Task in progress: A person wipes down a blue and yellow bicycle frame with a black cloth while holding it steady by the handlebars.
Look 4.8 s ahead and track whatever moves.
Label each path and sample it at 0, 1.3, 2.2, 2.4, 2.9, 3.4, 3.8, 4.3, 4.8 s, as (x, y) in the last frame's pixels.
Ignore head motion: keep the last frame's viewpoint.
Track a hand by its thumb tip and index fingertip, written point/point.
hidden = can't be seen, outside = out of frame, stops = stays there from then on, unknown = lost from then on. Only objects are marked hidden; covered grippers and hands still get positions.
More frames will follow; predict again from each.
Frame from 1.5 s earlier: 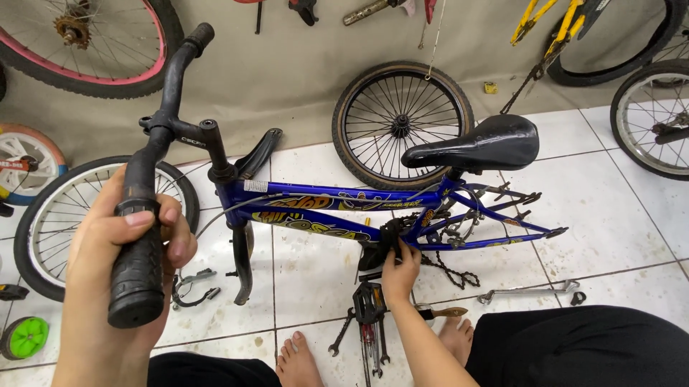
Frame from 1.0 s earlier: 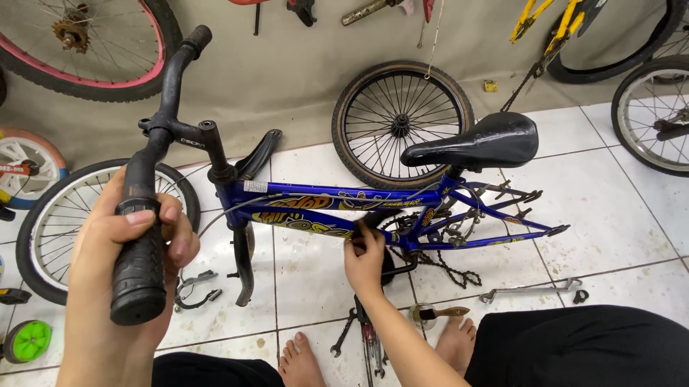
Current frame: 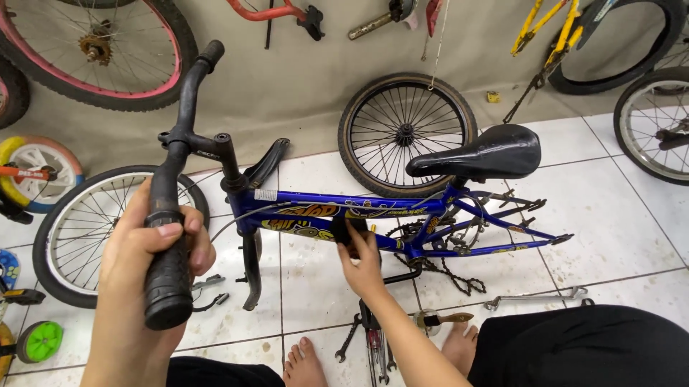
black cloth: (348, 228) (369, 239) (280, 239) (290, 231) (376, 247) (278, 234) (380, 240) (332, 236) (361, 241)
blue and yellow bicycle frame: (353, 216) (325, 224) (333, 224) (335, 223) (341, 225) (347, 222) (352, 214) (365, 212) (369, 209)
left hand: (168, 233)/(179, 169) (193, 227)/(191, 172) (188, 234)/(191, 168) (184, 235)/(189, 170) (179, 237)/(188, 172) (176, 238)/(186, 173) (148, 232)/(165, 168) (139, 223)/(160, 224) (150, 224)/(169, 223)
right hand: (340, 247)/(347, 222) (341, 263)/(373, 235) (276, 237)/(274, 232) (300, 232)/(294, 230) (387, 244)/(384, 240) (286, 235)/(278, 235) (395, 236)/(391, 234) (329, 254)/(354, 227) (352, 249)/(354, 226)

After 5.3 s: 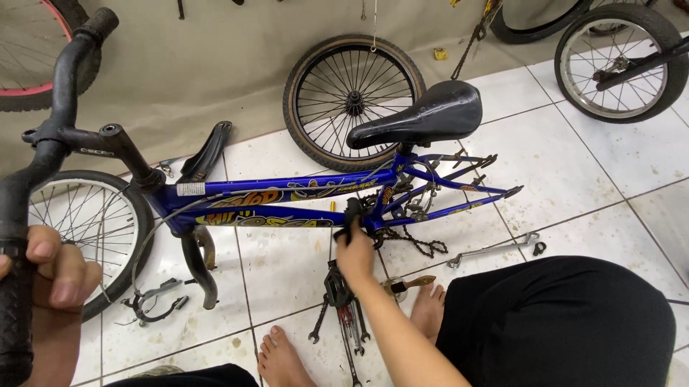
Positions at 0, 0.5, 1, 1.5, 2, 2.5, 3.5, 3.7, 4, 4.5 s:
black cloth: (351, 220) (341, 223) (328, 221) (310, 220) (283, 226) (305, 242) (190, 241) (238, 244) (321, 236) (241, 249)
blue and yellow bicycle frame: (297, 198) (294, 198) (271, 200) (246, 211) (246, 212) (262, 210) (250, 214) (246, 215) (251, 221) (257, 223)
left hand: (9, 256)/(36, 249) outside/(12, 228) outside outside/(13, 185) outside/(9, 187) outside/(4, 189) outside/(16, 183) outside/(11, 184) outside/(4, 186) outside/(14, 186)
right hand: (345, 238)/(356, 218) (337, 237)/(348, 214) (326, 234)/(334, 209) (303, 239)/(318, 206) (304, 221)/(318, 213) (318, 225)/(329, 216) (189, 242)/(190, 230) (236, 241)/(238, 232) (321, 230)/(319, 226) (258, 257)/(244, 235)

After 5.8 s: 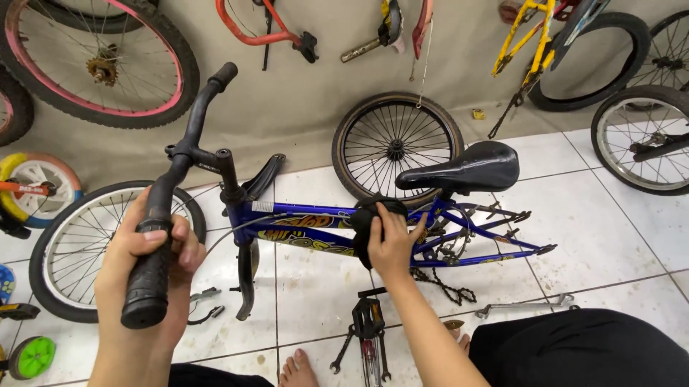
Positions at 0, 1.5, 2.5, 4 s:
black cloth: (371, 224) (390, 251) (407, 246) (418, 244)
blue and yellow bicycle frame: (344, 227) (347, 228) (355, 228) (359, 228)
left hand: (151, 236)/(167, 182) (144, 236)/(164, 186) (153, 241)/(167, 189) (144, 239)/(154, 192)
right hand: (376, 219)/(378, 205) (403, 223)/(400, 227) (416, 223)/(413, 233) (437, 228)/(429, 229)

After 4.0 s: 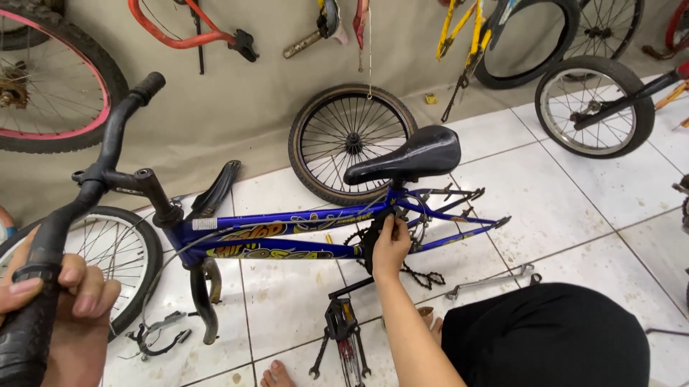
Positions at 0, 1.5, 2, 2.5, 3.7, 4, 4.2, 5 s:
black cloth: (374, 238) (351, 250) (356, 248) (360, 246) (362, 248) (361, 250) (362, 251) (344, 248)
right hand: (390, 219)/(384, 221) (374, 222)/(365, 225) (379, 207)/(373, 218) (381, 205)/(369, 218) (369, 209)/(366, 223) (370, 209)/(362, 226) (371, 210)/(363, 224) (364, 218)/(354, 231)

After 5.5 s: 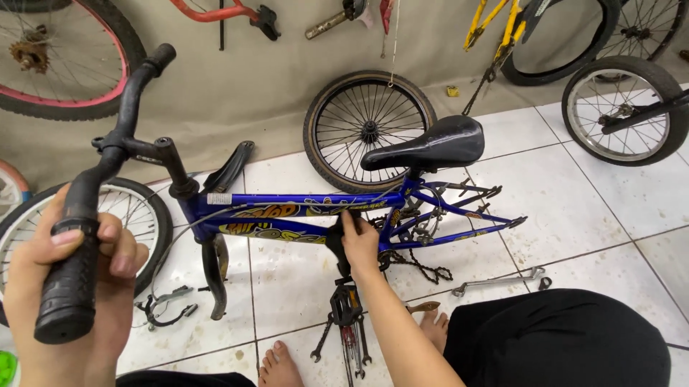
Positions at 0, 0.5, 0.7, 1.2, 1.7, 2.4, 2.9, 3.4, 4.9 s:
black cloth: (338, 241) (341, 240) (331, 241) (332, 233) (329, 246) (302, 232) (317, 219) (329, 243) (330, 229)
blue and yellow bicycle frame: (311, 213) (294, 212) (295, 213) (295, 212) (299, 214) (294, 214) (285, 215) (287, 217) (302, 217)
left hand: (64, 236)/(88, 182) (44, 239)/(66, 179) (47, 237)/(73, 178) (47, 239)/(75, 178) (54, 234)/(78, 177) (75, 234)/(94, 180) (77, 238)/(92, 175) (72, 239)/(88, 181) (65, 243)/(83, 184)
right hand: (347, 215)/(341, 226) (349, 208)/(343, 221) (334, 212)/(334, 224) (333, 213)/(334, 222) (336, 216)/(332, 223) (302, 234)/(302, 225) (309, 223)/(321, 202) (314, 220)/(324, 206) (336, 223)/(337, 202)

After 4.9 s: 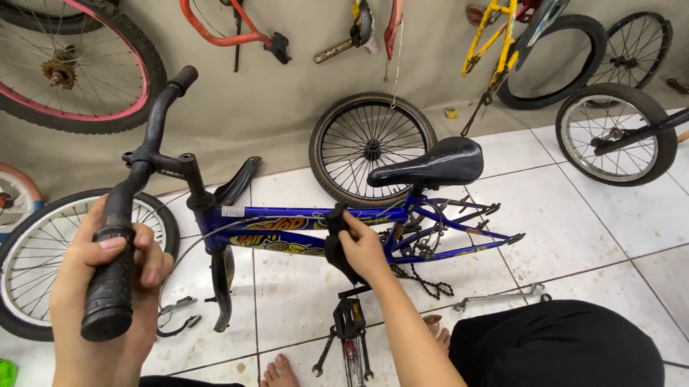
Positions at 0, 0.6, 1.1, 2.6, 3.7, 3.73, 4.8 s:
black cloth: (338, 241) (383, 240) (396, 223) (378, 234) (363, 243) (367, 242) (327, 251)
left hand: (110, 245)/(123, 193) (103, 243)/(119, 191) (97, 240)/(100, 191) (104, 238)/(118, 191) (106, 240)/(127, 189) (107, 241)/(126, 190) (121, 240)/(132, 184)
right hand: (344, 235)/(345, 215) (407, 216)/(410, 201) (398, 229)/(401, 213) (371, 241)/(389, 222) (385, 220)/(385, 217) (390, 217)/(389, 215) (344, 226)/(342, 228)

